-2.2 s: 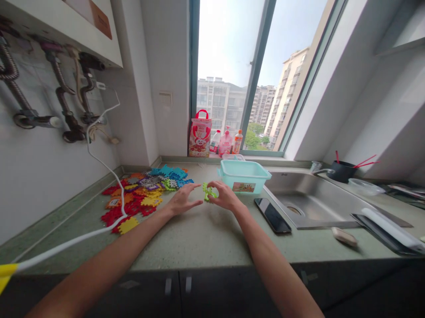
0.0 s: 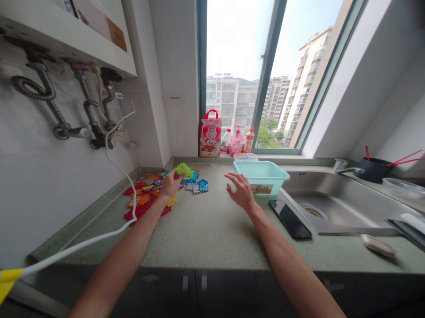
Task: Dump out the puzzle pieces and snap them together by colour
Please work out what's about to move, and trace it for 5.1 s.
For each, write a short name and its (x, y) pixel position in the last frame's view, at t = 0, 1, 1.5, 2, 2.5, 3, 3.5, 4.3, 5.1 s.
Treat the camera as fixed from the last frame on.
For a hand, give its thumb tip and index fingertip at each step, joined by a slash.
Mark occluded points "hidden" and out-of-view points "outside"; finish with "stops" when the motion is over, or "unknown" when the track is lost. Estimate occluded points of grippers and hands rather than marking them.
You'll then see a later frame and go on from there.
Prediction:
green puzzle pieces: (183, 170) (202, 186) (210, 198) (213, 194) (252, 171) hidden hidden hidden hidden
blue puzzle pieces: (203, 185) (203, 185) (203, 185) (203, 185) (203, 185) (203, 185) (203, 185) (212, 184) (213, 184)
left hand: (187, 173)/(184, 174) (205, 185)/(205, 191) (207, 193)/(208, 204) (205, 188)/(210, 201) (200, 188)/(197, 182) (197, 185)/(193, 180) (195, 182)/(186, 179) (192, 180)/(180, 179) (200, 206)/(196, 200)
right hand: (230, 184)/(225, 176) (218, 191)/(216, 178) (211, 203)/(207, 191) (215, 196)/(209, 185) (248, 173)/(251, 166) unknown

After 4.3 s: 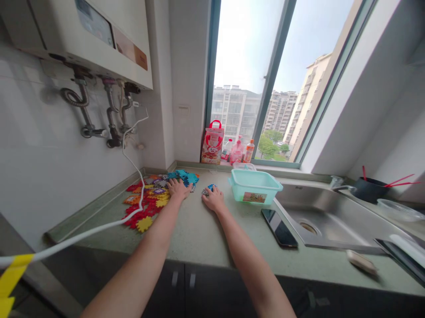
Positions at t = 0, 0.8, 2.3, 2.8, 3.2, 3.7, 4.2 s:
green puzzle piece: hidden (196, 201) (206, 211) (205, 207) (216, 202) hidden hidden
left hand: (190, 183)/(179, 181) (195, 207)/(192, 202) (192, 202)/(196, 192) (191, 200)/(194, 193) (192, 199)/(194, 194) (193, 198)/(194, 194) (196, 207)/(198, 196)
right hand: (202, 196)/(204, 189) (205, 197)/(205, 192) (203, 217)/(203, 209) (199, 212)/(200, 204) (212, 202)/(210, 197) (243, 181)/(247, 183) (206, 200)/(204, 192)

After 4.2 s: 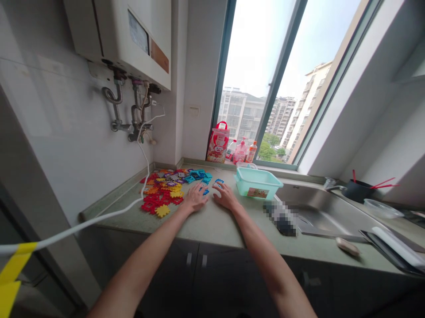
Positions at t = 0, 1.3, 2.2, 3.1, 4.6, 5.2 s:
blue puzzle pieces: (218, 183) (218, 183) (216, 187) (209, 183) hidden hidden
left hand: (208, 198)/(208, 189) (189, 186)/(194, 182) (197, 186)/(196, 186) (193, 182)/(198, 181) (206, 185)/(204, 174) (206, 189)/(204, 183)
right hand: (216, 192)/(214, 185) (207, 199)/(204, 188) (215, 192)/(216, 191) (204, 193)/(206, 189) (240, 174)/(239, 171) (218, 193)/(214, 191)

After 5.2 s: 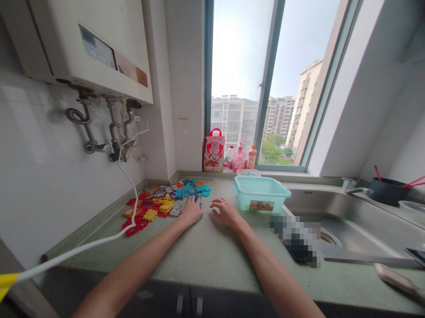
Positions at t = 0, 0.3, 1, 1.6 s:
blue puzzle piece: (198, 200) (205, 211) (205, 211) (210, 208)
left hand: (202, 206)/(200, 199) (209, 225)/(210, 214) (197, 206)/(202, 205) (195, 207)/(198, 203)
right hand: (215, 211)/(210, 209) (214, 214)/(210, 205) (208, 218)/(208, 212) (208, 214)/(208, 209)

